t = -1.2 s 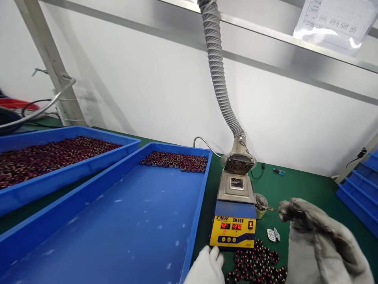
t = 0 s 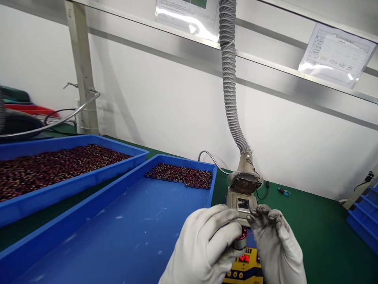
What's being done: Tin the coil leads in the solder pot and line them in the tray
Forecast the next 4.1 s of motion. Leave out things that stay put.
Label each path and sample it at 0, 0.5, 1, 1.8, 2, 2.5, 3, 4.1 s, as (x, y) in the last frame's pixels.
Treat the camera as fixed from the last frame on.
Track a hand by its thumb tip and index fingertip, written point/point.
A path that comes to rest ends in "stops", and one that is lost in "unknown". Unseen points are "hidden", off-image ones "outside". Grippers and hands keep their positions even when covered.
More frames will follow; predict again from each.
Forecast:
ring-shaped wire-wound coil: (239, 239) (238, 231) (230, 228) (234, 231) (233, 233) (231, 240) (233, 242) (227, 236)
left hand: (235, 246)/(240, 232) (232, 251)/(241, 231) (219, 236)/(227, 237) (226, 242)/(237, 216) (228, 243)/(234, 236) (222, 241)/(229, 242) (218, 244)/(229, 250) (206, 227)/(207, 205)
right hand: (275, 222)/(269, 217) (236, 234)/(233, 221) (230, 234)/(229, 220) (242, 231)/(229, 221) (234, 239)/(226, 227) (234, 230)/(232, 227) (235, 234)/(234, 230) (226, 241)/(229, 256)

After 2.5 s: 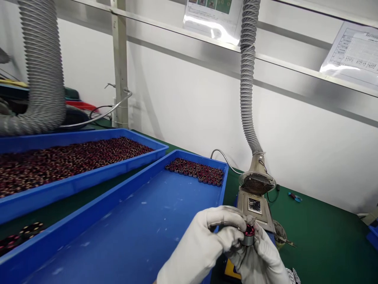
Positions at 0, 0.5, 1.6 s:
left hand: (241, 234)/(248, 236) (237, 236)/(249, 243) (227, 219)/(228, 199)
right hand: (249, 227)/(246, 224) (251, 231)/(249, 227) (242, 235)/(246, 250)

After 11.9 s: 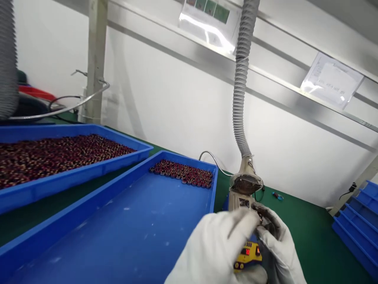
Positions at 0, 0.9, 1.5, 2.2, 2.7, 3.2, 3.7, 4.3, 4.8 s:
ring-shaped wire-wound coil: (250, 236) (242, 221) (244, 234) (241, 223) (244, 223) (240, 226) stops
left hand: (247, 266)/(248, 223) (236, 225)/(244, 215) (240, 236)/(251, 224) (235, 223)/(243, 217) (240, 228)/(247, 220) (236, 228)/(245, 227) (232, 222)/(239, 222) (233, 227)/(240, 223) (233, 224)/(240, 226)
right hand: (256, 229)/(255, 211) (250, 223)/(241, 212) (252, 227)/(248, 231) (250, 225)/(253, 210) (243, 229)/(242, 216) (240, 231)/(238, 218) (243, 229)/(237, 220) (244, 226)/(237, 217) (244, 229)/(239, 217)

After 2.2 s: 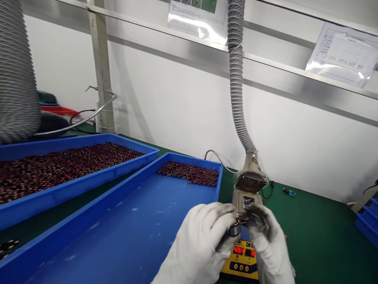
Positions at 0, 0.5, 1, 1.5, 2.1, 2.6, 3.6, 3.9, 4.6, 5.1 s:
ring-shaped wire-wound coil: (234, 226) (238, 227) (234, 230) (228, 234) (231, 233) (232, 231) (235, 227) (241, 222) (240, 233) (234, 236)
left hand: (228, 226)/(237, 220) (233, 232)/(241, 224) (229, 232)/(238, 231) (223, 226)/(230, 227) (226, 231)/(233, 227) (225, 228)/(232, 231) (220, 228)/(233, 231) (209, 231)/(219, 232) (228, 218)/(226, 204) (230, 220)/(231, 207)
right hand: (246, 228)/(251, 210) (237, 233)/(238, 217) (232, 237)/(233, 220) (235, 234)/(231, 222) (238, 230)/(231, 220) (239, 234)/(235, 218) (237, 231)/(236, 219) (234, 232)/(246, 219) (235, 235)/(240, 245) (229, 239)/(234, 247)

